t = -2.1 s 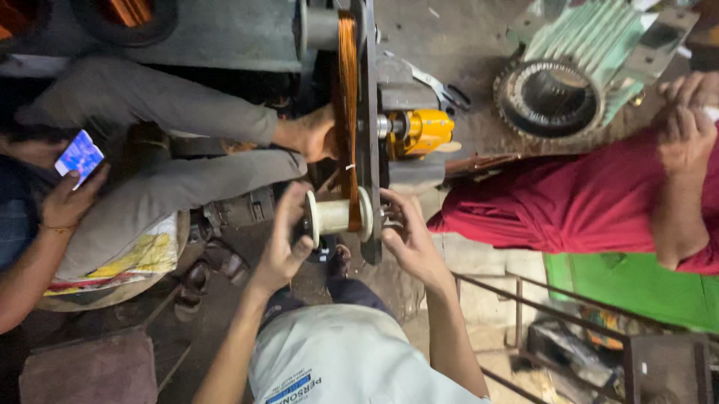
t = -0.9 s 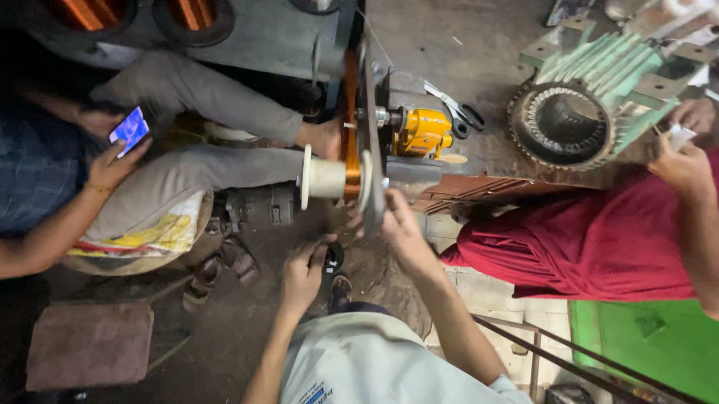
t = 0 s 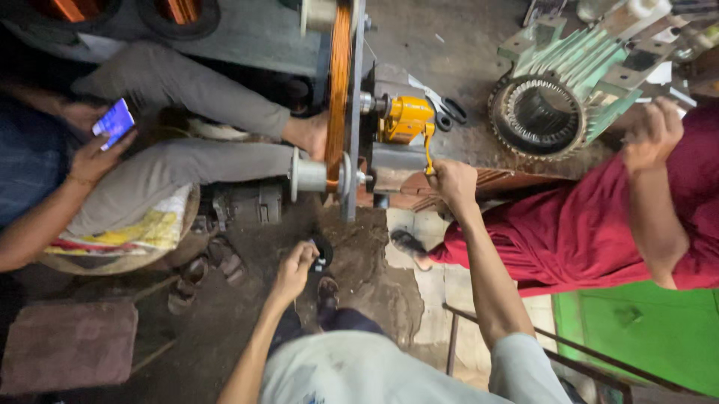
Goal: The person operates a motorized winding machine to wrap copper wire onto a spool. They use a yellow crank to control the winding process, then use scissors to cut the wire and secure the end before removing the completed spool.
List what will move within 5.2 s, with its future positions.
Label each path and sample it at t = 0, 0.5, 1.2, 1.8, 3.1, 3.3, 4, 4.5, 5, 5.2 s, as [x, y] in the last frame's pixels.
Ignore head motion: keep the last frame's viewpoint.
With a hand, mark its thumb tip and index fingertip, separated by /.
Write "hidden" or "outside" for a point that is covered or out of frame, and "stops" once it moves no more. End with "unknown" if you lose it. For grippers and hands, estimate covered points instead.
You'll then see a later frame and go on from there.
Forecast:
winding arm with two bobbins and copper coil: [343, 101] [353, 102] [342, 111] [352, 125] [354, 113] [348, 98] [345, 101] [344, 107] [346, 96] [347, 102]
yellow crank handle: [429, 151] [430, 159] [448, 135] [434, 121] [435, 129] [432, 150] [434, 131] [457, 123] [430, 150] [452, 148]
left hand: [311, 250]/[314, 253] [305, 252]/[310, 256] [305, 253]/[312, 254] [304, 262]/[310, 265] [301, 278]/[308, 282] [303, 278]/[310, 282] [303, 280]/[310, 284] [306, 282]/[313, 287] stops
right hand: [431, 173]/[435, 174] [438, 178]/[440, 176] [473, 106]/[478, 131] [438, 117]/[436, 112] [432, 134]/[435, 139] [441, 164]/[444, 171] [428, 127]/[434, 131] [477, 91]/[483, 114] [435, 165]/[438, 165] [473, 137]/[475, 155]

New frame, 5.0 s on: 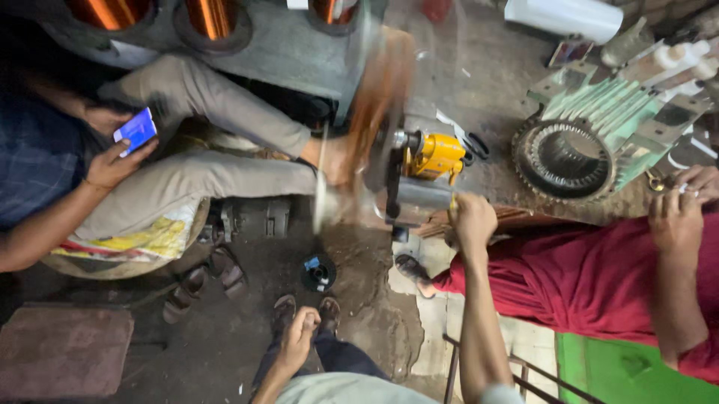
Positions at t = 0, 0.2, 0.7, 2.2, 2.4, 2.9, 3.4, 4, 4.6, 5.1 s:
winding arm with two bobbins and copper coil: [373, 129] [378, 139] [371, 131] [367, 142] [366, 137] [377, 132] [373, 148] stops
yellow crank handle: [453, 191] [480, 197] [458, 169] [454, 175] [452, 194] [464, 155] [483, 185] [467, 200] [455, 185] [475, 157]
right hand: [457, 206]/[459, 207] [502, 188]/[503, 206] [448, 173]/[453, 176] [456, 162]/[458, 166] [457, 214]/[459, 213] [472, 145]/[470, 143] [508, 169]/[506, 179] [486, 208]/[483, 220] [458, 200]/[456, 200] [483, 137]/[485, 145]

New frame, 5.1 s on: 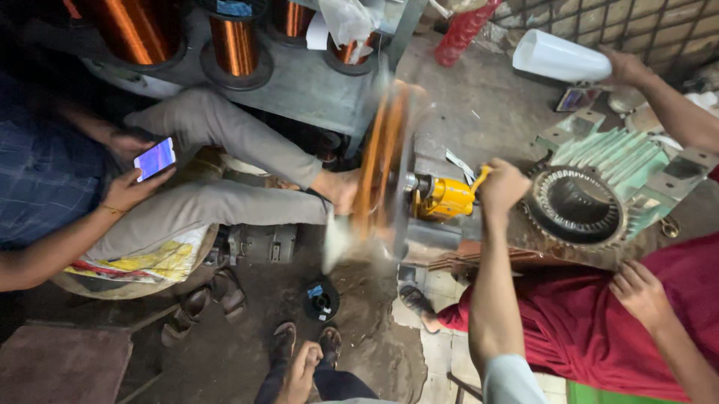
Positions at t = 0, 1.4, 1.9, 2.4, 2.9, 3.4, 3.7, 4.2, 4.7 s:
yellow crank handle: [479, 183] [489, 195] [469, 227] [471, 192] [495, 201] [465, 217] [495, 200] [466, 218] [471, 180]
right hand: [486, 164]/[488, 172] [509, 173]/[505, 176] [482, 242]/[480, 242] [469, 186]/[469, 186] [516, 177]/[516, 192] [468, 236]/[471, 239] [518, 181]/[514, 187] [471, 237]/[472, 235] [476, 172]/[474, 172]

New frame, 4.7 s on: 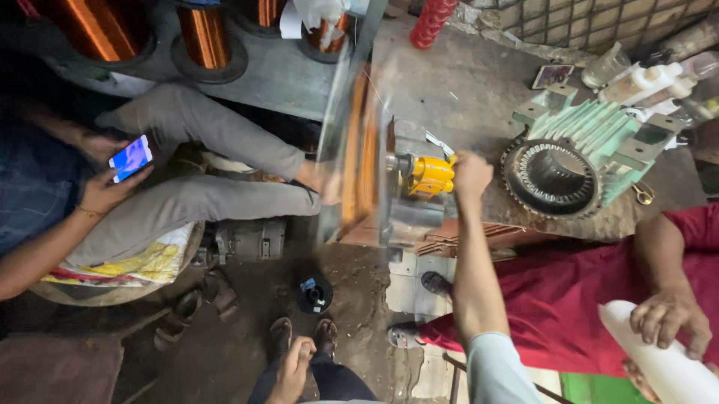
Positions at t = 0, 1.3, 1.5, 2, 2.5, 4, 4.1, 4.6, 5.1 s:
yellow crank handle: [453, 166] [471, 181] [452, 166] [471, 197] [441, 207] [443, 201] [445, 217] [459, 169] [460, 214]
left hand: [307, 345]/[312, 349] [305, 342]/[311, 344] [305, 344]/[310, 348] [307, 342]/[313, 345] [304, 345]/[309, 349] [308, 337]/[314, 339] stops
right hand: [458, 157]/[455, 158] [493, 161]/[489, 168] [460, 156]/[457, 159] [494, 181]/[489, 189] [445, 224]/[444, 223] [446, 209]/[443, 211] [453, 230]/[451, 229] [465, 151]/[468, 159] [483, 212]/[479, 229]

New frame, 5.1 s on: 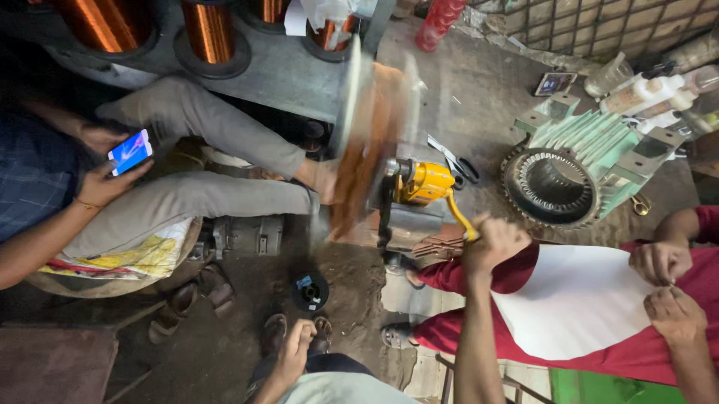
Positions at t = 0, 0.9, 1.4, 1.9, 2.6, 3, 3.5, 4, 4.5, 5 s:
winding arm with two bobbins and copper coil: [366, 155] [370, 167] [370, 161] [374, 160] [368, 160] [378, 156] [372, 159] [377, 156] [366, 165] [366, 173]
yellow crank handle: [460, 214] [458, 221] [459, 173] [463, 222] [453, 194] [469, 217] [459, 173] [456, 217] [474, 178] [450, 200]
left hand: [308, 328]/[313, 332] [309, 319]/[315, 322] [309, 320]/[313, 323] [313, 320]/[317, 322] [313, 321]/[316, 323] [314, 319]/[319, 321] [308, 319]/[312, 322] [314, 317]/[318, 320] stops
right hand: [483, 213]/[479, 230] [480, 222]/[476, 238] [465, 159]/[463, 163] [484, 222]/[479, 238] [450, 194]/[453, 186] [492, 214]/[489, 231] [467, 161]/[469, 161] [464, 229]/[465, 234] [488, 160]/[491, 160] [452, 206]/[451, 210]

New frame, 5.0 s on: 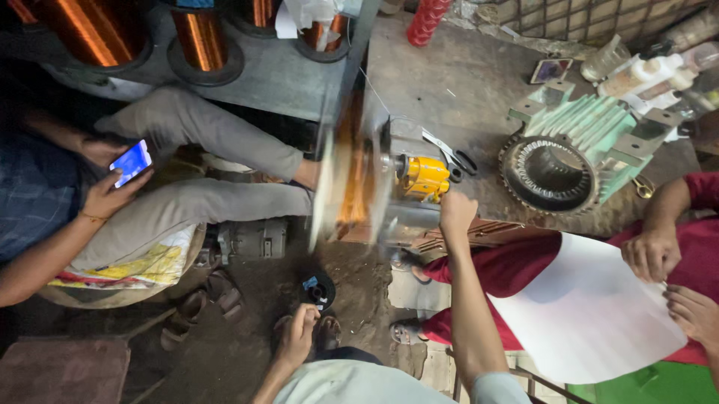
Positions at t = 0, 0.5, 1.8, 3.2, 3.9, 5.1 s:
winding arm with two bobbins and copper coil: [357, 166] [367, 142] [372, 137] [375, 151] [359, 145] [365, 156]
yellow crank handle: [444, 189] [459, 207] [452, 157] [449, 185] [448, 183] [452, 190]
left hand: [311, 312]/[315, 313] [316, 311]/[321, 313] [311, 304]/[316, 305] [317, 298]/[321, 299] [319, 312]/[322, 309] [310, 191]/[322, 191]
right hand: [446, 195]/[446, 199] [471, 217]/[471, 224] [457, 148]/[460, 147] [442, 195]/[443, 194] [444, 199]/[446, 189] [344, 315]/[338, 304]

